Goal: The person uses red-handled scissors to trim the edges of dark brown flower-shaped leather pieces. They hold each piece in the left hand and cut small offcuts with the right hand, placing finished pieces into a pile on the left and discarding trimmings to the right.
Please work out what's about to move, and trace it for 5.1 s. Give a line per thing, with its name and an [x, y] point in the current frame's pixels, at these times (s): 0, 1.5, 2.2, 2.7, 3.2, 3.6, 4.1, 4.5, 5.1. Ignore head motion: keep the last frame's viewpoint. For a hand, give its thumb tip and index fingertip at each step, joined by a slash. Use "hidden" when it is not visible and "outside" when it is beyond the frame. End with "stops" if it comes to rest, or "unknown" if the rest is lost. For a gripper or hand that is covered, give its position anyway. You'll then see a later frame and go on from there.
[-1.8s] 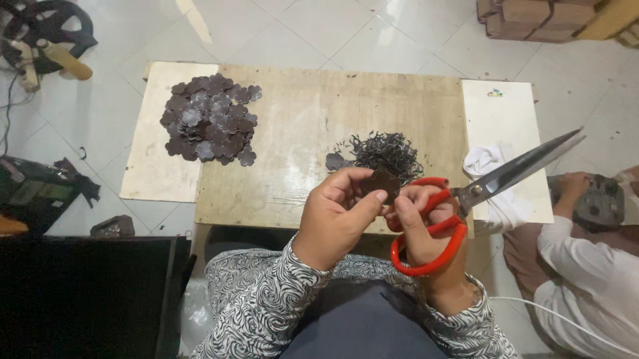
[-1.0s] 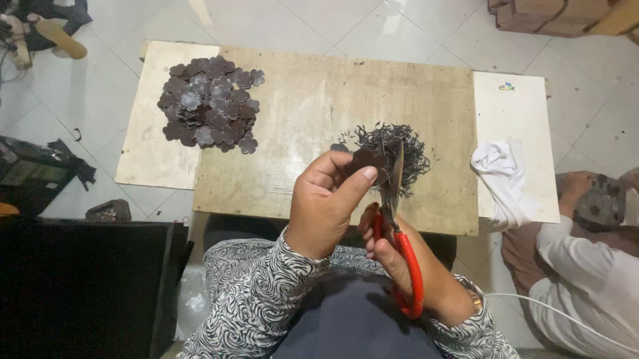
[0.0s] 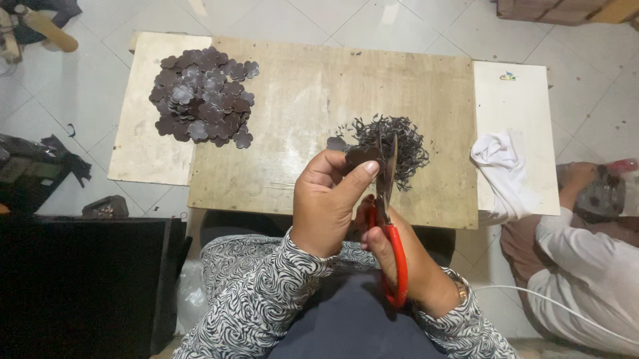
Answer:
dark brown leather flower piece: [364, 163] [369, 157] [354, 157] [352, 159] [360, 158] [359, 154] [358, 153] [361, 158] [368, 177]
left hand: [370, 167]/[366, 165] [373, 163]/[371, 157] [354, 159]/[357, 153] [355, 160]/[357, 153] [364, 163]/[364, 155] [360, 160]/[355, 142] [359, 161]/[343, 133] [364, 167]/[348, 137] [369, 177]/[365, 169]
right hand: [375, 233]/[358, 220] [391, 222]/[374, 237] [376, 223]/[366, 238] [379, 222]/[365, 235] [383, 223]/[370, 236] [384, 222]/[373, 239] [379, 222]/[371, 237] [382, 227]/[370, 232] [393, 235]/[363, 231]

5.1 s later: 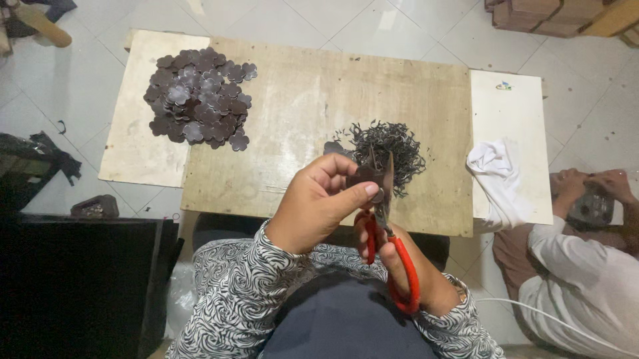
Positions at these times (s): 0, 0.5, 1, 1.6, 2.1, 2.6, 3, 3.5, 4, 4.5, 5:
red-handled scissors: [383, 221] [387, 224] [389, 221] [392, 216] [391, 215] [387, 217] [381, 219] [380, 216] [379, 216] [378, 208] [376, 218]
dark brown leather flower piece: [365, 185] [372, 186] [376, 191] [383, 187] [376, 181] [365, 179] [357, 172] [358, 172] [352, 173] stops
left hand: [367, 186]/[363, 177] [373, 187]/[373, 183] [376, 191]/[375, 189] [382, 189]/[378, 190] [373, 182]/[377, 176] [365, 177]/[370, 174] [363, 175]/[364, 174] [366, 174]/[366, 176] [362, 173]/[362, 175] [355, 169]/[357, 168] [355, 171]/[356, 160]
right hand: [390, 245]/[360, 239] [400, 253]/[361, 240] [396, 243]/[367, 238] [393, 233]/[374, 238] [392, 231]/[374, 240] [389, 231]/[375, 246] [385, 237]/[367, 243] [380, 233]/[368, 245] [375, 230]/[369, 242] [375, 221]/[366, 236] [376, 236]/[358, 236]

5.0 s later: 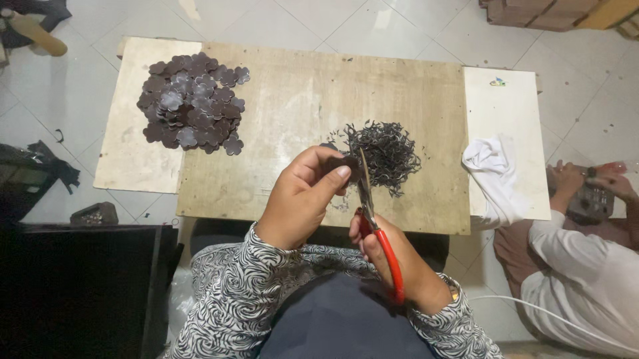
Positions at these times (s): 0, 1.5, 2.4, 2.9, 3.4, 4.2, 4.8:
red-handled scissors: [369, 217] [373, 221] [370, 222] [369, 220] [375, 221] [377, 227] [378, 228]
dark brown leather flower piece: [342, 170] [347, 170] [347, 173] [351, 175] [356, 179] [356, 187] [360, 191]
left hand: [346, 171]/[347, 160] [344, 178]/[337, 150] [345, 179]/[334, 150] [352, 185]/[342, 153] [356, 185]/[350, 169] [357, 191]/[355, 186] [360, 193]/[361, 187]
right hand: [369, 236]/[353, 237] [374, 238]/[359, 244] [372, 243]/[361, 248] [373, 248]/[352, 243] [380, 249]/[356, 242] [384, 258]/[348, 225] [388, 259]/[355, 248]

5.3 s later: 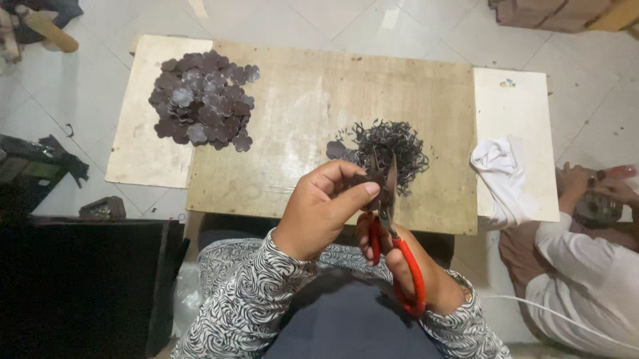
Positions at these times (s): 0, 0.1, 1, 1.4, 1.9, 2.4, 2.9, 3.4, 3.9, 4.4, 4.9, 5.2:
red-handled scissors: [386, 223] [385, 223] [390, 211] [402, 190] [399, 185] [456, 183] [520, 180] [472, 173] [452, 175] [421, 167] [454, 171] [421, 205]
dark brown leather flower piece: [368, 189] [366, 189] [366, 177] [351, 203] [349, 188] [348, 187] [348, 186] [347, 185] [366, 143] [372, 142] [379, 141] [387, 164]
greyish leather flower piece: [335, 150] [335, 150] [335, 150] [335, 150] [335, 150] [335, 150] [335, 150] [335, 150] [347, 146] [360, 143] stops
left hand: [370, 189]/[370, 186] [367, 189]/[368, 184] [368, 177]/[367, 173] [356, 199]/[357, 200] [353, 186]/[355, 185] [386, 235]/[395, 230] [378, 203]/[380, 197] [348, 179]/[342, 177] [373, 148]/[367, 145] [368, 142]/[359, 133] [386, 133]/[387, 136] [389, 171]/[392, 157]
right hand: [400, 256]/[363, 240] [398, 252]/[360, 240] [391, 226]/[377, 239] [396, 196]/[387, 206] [388, 195]/[395, 199] [444, 182]/[434, 187] [495, 184]/[511, 193] [457, 182]/[468, 181] [443, 181]/[455, 177] [412, 177]/[425, 166] [428, 186]/[431, 184] [420, 222]/[388, 206]

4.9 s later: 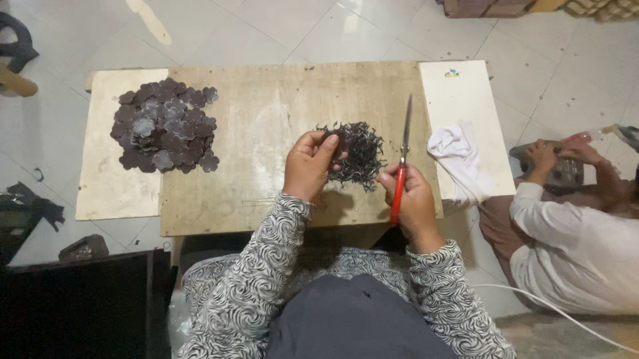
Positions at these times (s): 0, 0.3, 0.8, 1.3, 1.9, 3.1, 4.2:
red-handled scissors: [403, 160] [368, 194] [351, 214] [348, 215] [352, 210] [352, 205] [357, 204]
dark brown leather flower piece: [330, 143] [330, 162] [319, 173] [323, 178] [327, 174] [321, 165] [329, 160]
left hand: [335, 134]/[338, 137] [333, 168]/[335, 155] [325, 173]/[322, 169] [325, 178]/[317, 175] [330, 172]/[322, 171] [325, 166]/[321, 153] [332, 167]/[332, 171]
right hand: [382, 177]/[385, 174] [366, 209]/[342, 200] [355, 237]/[329, 218] [351, 239]/[326, 226] [355, 229]/[335, 232] [352, 221]/[350, 236] [357, 217]/[348, 231]

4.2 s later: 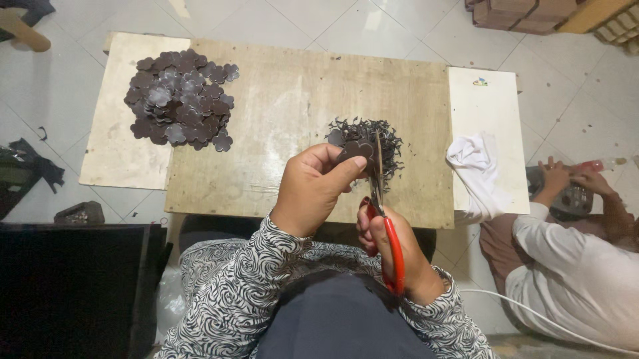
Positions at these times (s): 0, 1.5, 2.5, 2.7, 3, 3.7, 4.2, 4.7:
red-handled scissors: [378, 204] [380, 205] [369, 209] [360, 211] [360, 210] [364, 206] [355, 212] [352, 218]
dark brown leather flower piece: [355, 155] [359, 150] [350, 154] [337, 156] [336, 152] [345, 156] [334, 160] [333, 175]
left hand: [359, 162]/[357, 167] [362, 159]/[368, 161] [351, 165]/[352, 176] [338, 164]/[343, 171] [335, 164]/[342, 168] [347, 165]/[356, 167] [335, 172]/[341, 168] [332, 182]/[330, 176]
right hand: [378, 218]/[363, 231] [379, 215]/[364, 230] [370, 222]/[354, 235] [358, 224]/[346, 236] [357, 223]/[347, 237] [367, 225]/[348, 230] [352, 228]/[343, 241] [354, 236]/[336, 237]

